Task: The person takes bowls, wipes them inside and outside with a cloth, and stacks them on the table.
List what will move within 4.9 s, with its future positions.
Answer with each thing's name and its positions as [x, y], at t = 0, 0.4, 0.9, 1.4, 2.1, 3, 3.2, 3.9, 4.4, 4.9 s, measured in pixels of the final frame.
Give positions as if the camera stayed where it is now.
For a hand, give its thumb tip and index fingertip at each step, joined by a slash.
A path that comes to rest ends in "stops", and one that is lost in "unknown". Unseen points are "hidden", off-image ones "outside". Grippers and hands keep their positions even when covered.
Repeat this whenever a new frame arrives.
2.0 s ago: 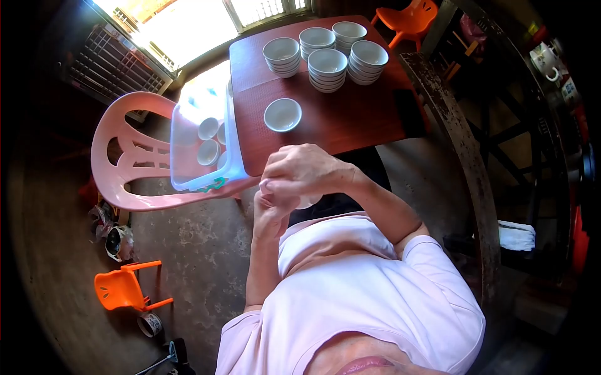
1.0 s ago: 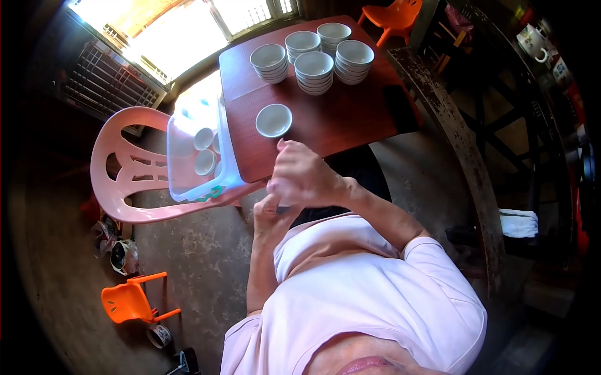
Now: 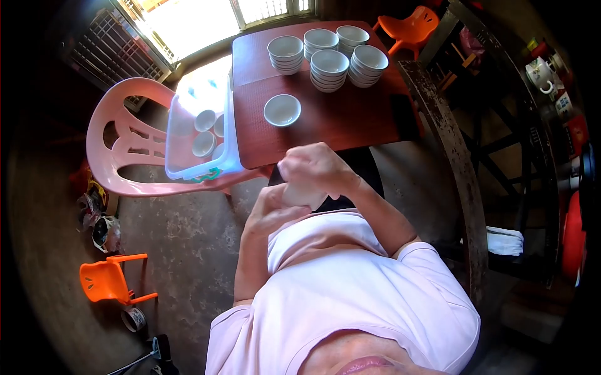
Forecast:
small white ceramic bowl: [303, 194] [296, 191] [283, 175] [282, 163] [295, 191] [286, 177] [264, 167] [291, 173] [285, 167] [271, 167]
pink cloth: [285, 168] [283, 169] [298, 159] [305, 153] [273, 165] [281, 143] [285, 161] [282, 138] [289, 132] [288, 156]
left hand: [306, 212]/[308, 196] [270, 190]/[287, 166] [260, 182]/[276, 159] [279, 184]/[278, 161] [258, 185]/[273, 160] [256, 171]/[273, 155] [239, 170]/[261, 151] [273, 175]/[282, 156] [258, 175]/[272, 154] [257, 168]/[265, 151]
right hand: [287, 163]/[294, 177] [291, 175]/[279, 172] [293, 167]/[284, 155] [315, 133]/[289, 139] [283, 162]/[277, 166] [286, 156]/[280, 143] [285, 181]/[282, 167] [291, 137]/[280, 138] [299, 131]/[283, 132] [294, 169]/[288, 158]

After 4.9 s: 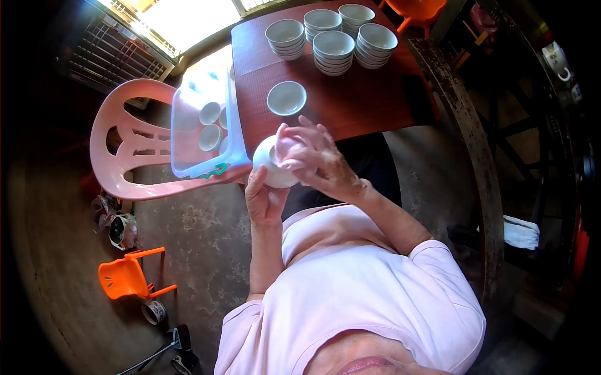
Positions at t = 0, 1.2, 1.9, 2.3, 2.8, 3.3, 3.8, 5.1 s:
small white ceramic bowl: [274, 163] [275, 174] [274, 180] [272, 176] [276, 178] [276, 175] [275, 176] [276, 171]
pink cloth: [290, 152] [285, 200] [286, 196] [284, 196] [291, 204] [286, 198] [276, 194] [276, 201]
left hand: [259, 166]/[267, 146] [258, 163]/[280, 149] [257, 168]/[276, 149] [253, 167]/[271, 148] [242, 160]/[272, 140] [259, 163]/[270, 150] [258, 162]/[276, 155] [239, 160]/[271, 145]
right hand: [297, 166]/[290, 155] [289, 215]/[279, 192] [298, 199]/[276, 192] [285, 215]/[276, 197] [288, 201]/[278, 198] [289, 215]/[277, 203] [282, 211]/[272, 187] [287, 203]/[274, 196]

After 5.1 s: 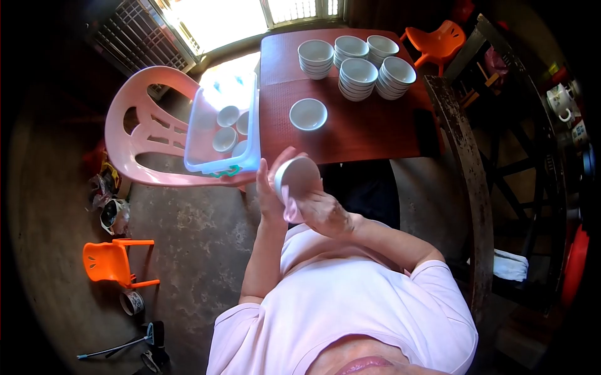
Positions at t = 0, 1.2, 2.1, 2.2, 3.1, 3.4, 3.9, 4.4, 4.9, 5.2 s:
pink cloth: [291, 206] [297, 208] [296, 188] [291, 202] [290, 198] [294, 197] [308, 184] [316, 163] [322, 162] [322, 170]
left hand: [262, 162]/[295, 154] [282, 162]/[301, 161] [280, 167]/[293, 156] [275, 159]/[293, 156] [280, 169]/[291, 155] [273, 163]/[295, 158] [289, 171]/[290, 153] [308, 182]/[299, 162] [318, 202]/[301, 155] [311, 195]/[295, 156]
right hand: [300, 210]/[291, 201] [296, 217]/[289, 201] [292, 208]/[291, 192] [295, 206]/[291, 198] [294, 217]/[290, 202] [290, 214]/[292, 195] [303, 183]/[298, 186] [315, 152]/[302, 160] [322, 163]/[309, 164] [317, 178]/[310, 171]

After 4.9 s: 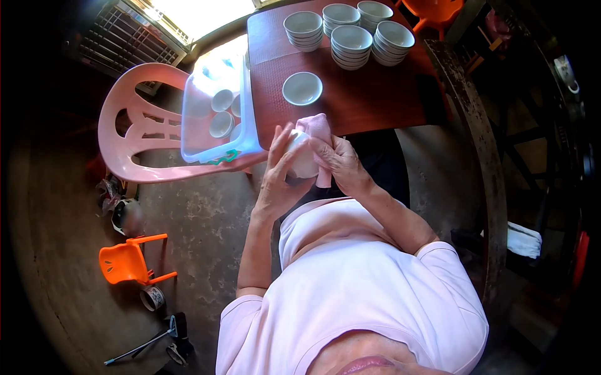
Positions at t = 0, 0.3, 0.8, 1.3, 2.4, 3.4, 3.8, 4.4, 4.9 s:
small white ceramic bowl: [301, 156] [297, 157] [296, 163] [296, 167] [287, 151] [284, 158] [294, 134] [296, 113] [321, 132]
pink cloth: [317, 139] [318, 147] [312, 146] [307, 147] [312, 141] [304, 147] [324, 121] [330, 67] [327, 113]
left hand: [318, 181]/[293, 133] [308, 175]/[288, 134] [311, 178]/[282, 138] [313, 181]/[286, 143] [277, 165]/[278, 138] [299, 172]/[282, 138] [270, 135]/[291, 118] [282, 127]/[287, 108] [323, 154]/[325, 141]
right hand: [316, 140]/[304, 141] [312, 156]/[306, 149] [307, 158]/[304, 151] [304, 157]/[301, 150] [303, 155]/[299, 139] [298, 162]/[293, 148] [315, 129]/[303, 123] [334, 76]/[326, 68] [303, 101]/[300, 115]

